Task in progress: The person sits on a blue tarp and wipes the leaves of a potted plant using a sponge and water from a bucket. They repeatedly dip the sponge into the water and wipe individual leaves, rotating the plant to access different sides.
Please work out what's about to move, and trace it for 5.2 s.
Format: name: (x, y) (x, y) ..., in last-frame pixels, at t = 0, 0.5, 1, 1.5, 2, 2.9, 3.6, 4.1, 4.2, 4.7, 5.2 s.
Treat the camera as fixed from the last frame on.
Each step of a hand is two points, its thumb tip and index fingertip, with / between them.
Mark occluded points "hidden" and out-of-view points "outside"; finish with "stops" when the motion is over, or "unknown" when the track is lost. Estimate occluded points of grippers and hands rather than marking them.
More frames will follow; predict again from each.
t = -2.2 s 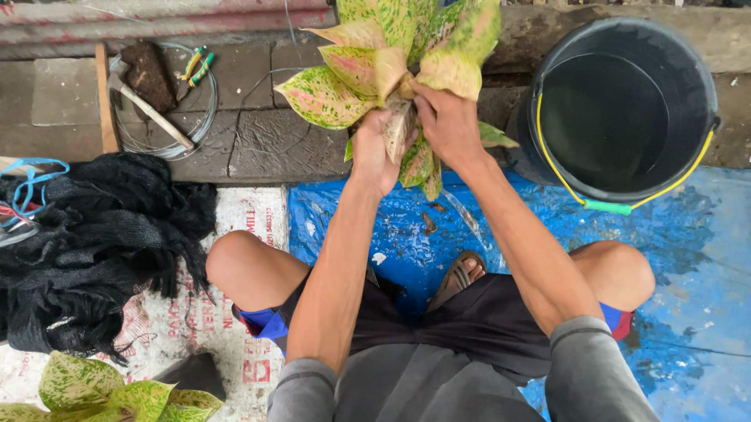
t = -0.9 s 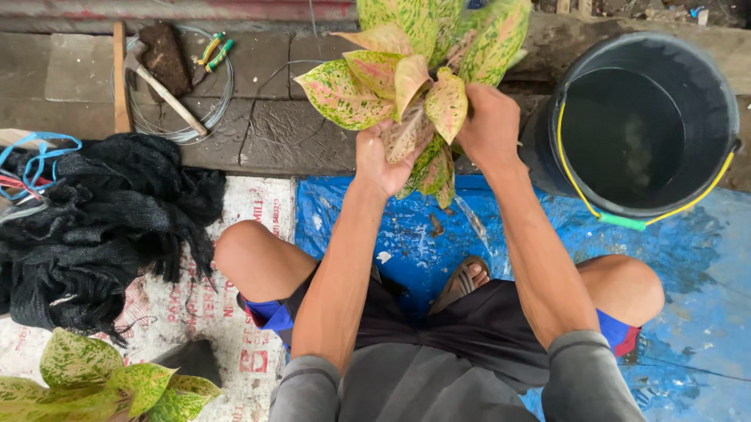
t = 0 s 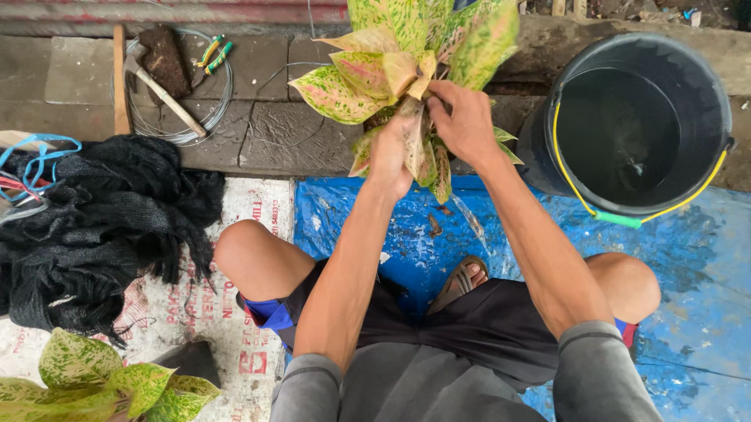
yellow-brown sponge: hidden (409, 152) (410, 153) (419, 186) (474, 163) (443, 107) (444, 121) (418, 175) (420, 175) (424, 178) (428, 181)
potted plant with speckled green and pink leaves: (417, 80) (419, 84) (418, 86) (422, 89) (427, 86) (426, 80) (433, 83) (435, 93) stops
left hand: (413, 116)/(428, 104) (399, 113)/(411, 112) (403, 122)/(422, 113) (409, 109)/(429, 103) (415, 103)/(415, 84) (411, 168)/(420, 158) (434, 148)/(434, 122) (410, 156)/(425, 139) (423, 159)/(431, 141) (432, 189)/(439, 153) (408, 150)/(433, 138)
right hand: (431, 104)/(428, 92) (420, 150)/(423, 150) (431, 164)/(417, 148) (440, 194)/(427, 178) (488, 154)/(471, 142) (455, 103)/(423, 86) (455, 113)/(460, 105) (442, 169)/(440, 162) (446, 164)/(445, 158) (452, 142)/(456, 140) (441, 175)/(430, 169)

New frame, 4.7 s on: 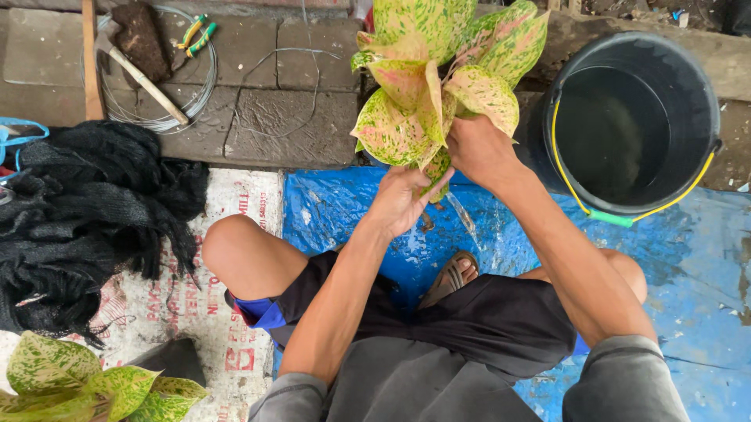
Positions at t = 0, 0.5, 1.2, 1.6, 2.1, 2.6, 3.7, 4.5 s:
yellow-brown sponge: (421, 174) (425, 176) (490, 178) (490, 178) hidden hidden (400, 172) hidden
left hand: (428, 185)/(435, 148) (406, 144)/(431, 133) (433, 159)/(431, 138) (442, 170)/(432, 158) (424, 125)/(424, 116) (394, 124)/(413, 122) (395, 119)/(412, 113) (378, 216)/(385, 216)
right hand: (449, 137)/(453, 135) (438, 171)/(427, 165) (506, 184)/(500, 170) (497, 174)/(491, 161) (460, 144)/(459, 134) (429, 123)/(436, 117) (417, 177)/(408, 166) (465, 200)/(459, 187)

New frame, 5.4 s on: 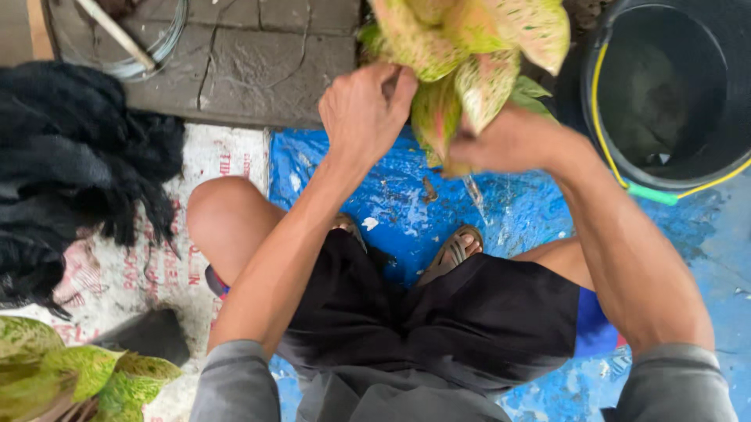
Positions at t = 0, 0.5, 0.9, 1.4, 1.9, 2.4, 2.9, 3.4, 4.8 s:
yellow-brown sponge: hidden (473, 63) (469, 62) (467, 45) (470, 50) (669, 84) (666, 80) (495, 152) (491, 69)
potted plant with speckled green and pink leaves: (464, 41) (429, 56) (429, 59) (429, 55) (428, 47) (461, 41) (440, 45) (440, 66) (432, 70)
left hand: (407, 72)/(398, 80) (444, 115)/(425, 97) (445, 110)/(421, 87) (440, 101)/(447, 92) (462, 76)/(476, 52) (474, 112)/(478, 92) (451, 89)/(444, 62) (449, 110)/(459, 117) (448, 129)/(452, 101)
right hand: (459, 150)/(466, 141) (483, 48)/(457, 28) (477, 45)/(459, 24) (477, 31)/(478, 31) (480, 29)/(464, 4) (676, 66)/(673, 50) (670, 70)/(652, 61) (502, 152)/(482, 129) (479, 78)/(477, 69)

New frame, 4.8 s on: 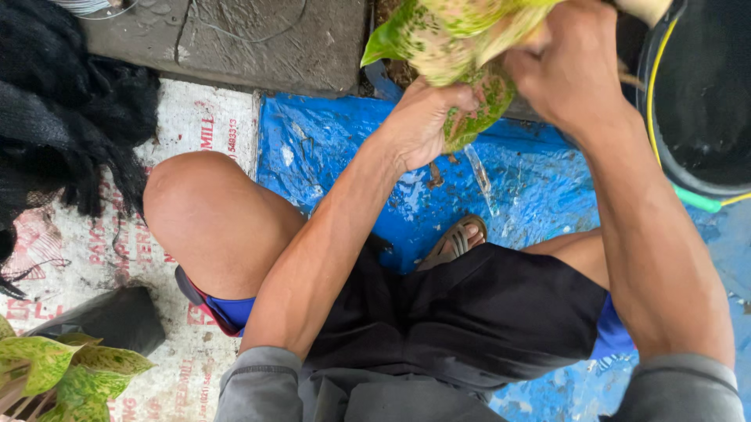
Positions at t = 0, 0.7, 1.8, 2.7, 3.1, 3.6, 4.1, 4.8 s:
yellow-brown sponge: (534, 38) hidden hidden hidden hidden (521, 158) hidden hidden
potted plant with speckled green and pink leaves: (458, 35) (477, 25) (483, 25) (486, 32) (495, 36) (486, 36) (477, 28) (466, 23)
left hand: (472, 108)/(478, 75) (420, 37)/(495, 44) (426, 45)/(489, 43) (458, 123)/(482, 72) (457, 123)/(470, 78) (464, 93)/(452, 60) (491, 126)/(479, 84) (455, 49)/(467, 31)
right hand: (518, 49)/(517, 36) (495, 88)/(471, 81) (494, 121)/(472, 109) (530, 67)/(514, 44) (525, 38)/(524, 18) (527, 154)/(522, 140) (525, 81)/(532, 52) (491, 53)/(485, 37)

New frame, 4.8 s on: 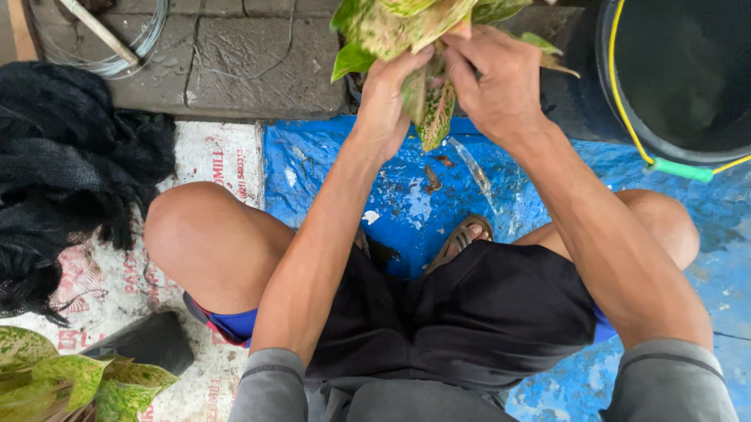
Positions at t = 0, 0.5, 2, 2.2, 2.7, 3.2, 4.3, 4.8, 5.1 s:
potted plant with speckled green and pink leaves: (428, 33) (428, 39) (437, 47) (436, 46) (443, 48) (439, 42) (439, 39) (441, 45) (439, 38)
left hand: (423, 58)/(434, 40) (395, 54)/(419, 43) (389, 59)/(419, 37) (389, 55)/(419, 37) (393, 60)/(422, 42) (400, 67)/(426, 53) (381, 64)/(425, 39) (399, 85)/(422, 67) (400, 70)/(425, 53)
right hand: (454, 56)/(445, 43) (460, 51)/(458, 47) (453, 80)/(438, 65) (452, 98)/(432, 94) (448, 125)/(433, 101) (465, 69)/(465, 66) (441, 83)/(434, 71) (448, 124)/(427, 109) (437, 107)/(434, 96)

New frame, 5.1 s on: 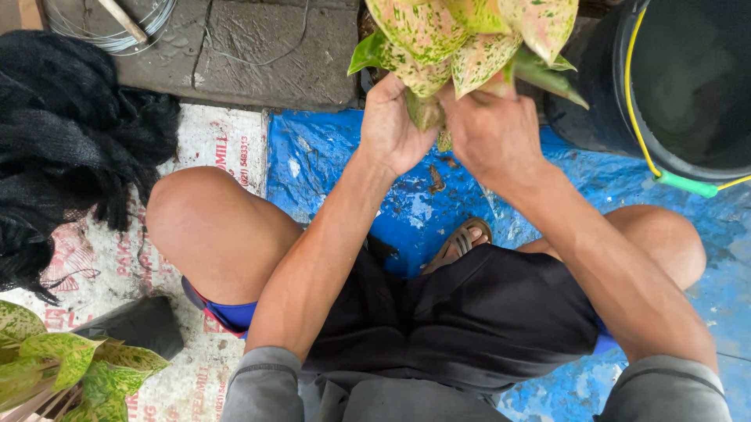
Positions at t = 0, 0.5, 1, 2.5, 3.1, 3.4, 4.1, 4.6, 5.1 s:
yellow-brown sponge: (427, 113) (493, 101) (591, 84) (472, 168) (475, 129) (489, 124) (520, 169) hidden hidden
potted plant with speckled green and pink leaves: (458, 38) (460, 41) (461, 38) (446, 63) (443, 68) (445, 71) (450, 63) stops
left hand: (415, 66)/(442, 52) (412, 66)/(445, 54) (426, 95)/(434, 68) (414, 104)/(407, 102) (424, 90)/(407, 87) (429, 90)/(443, 78) (471, 106)/(466, 80) (458, 125)/(466, 100) (451, 130)/(452, 110)
right hand: (451, 106)/(448, 94) (433, 146)/(417, 128) (618, 63)/(597, 54) (475, 171)/(474, 165) (476, 113)/(460, 88) (488, 97)/(472, 88) (525, 156)/(502, 154) (499, 73)/(496, 68) (474, 94)/(470, 96)

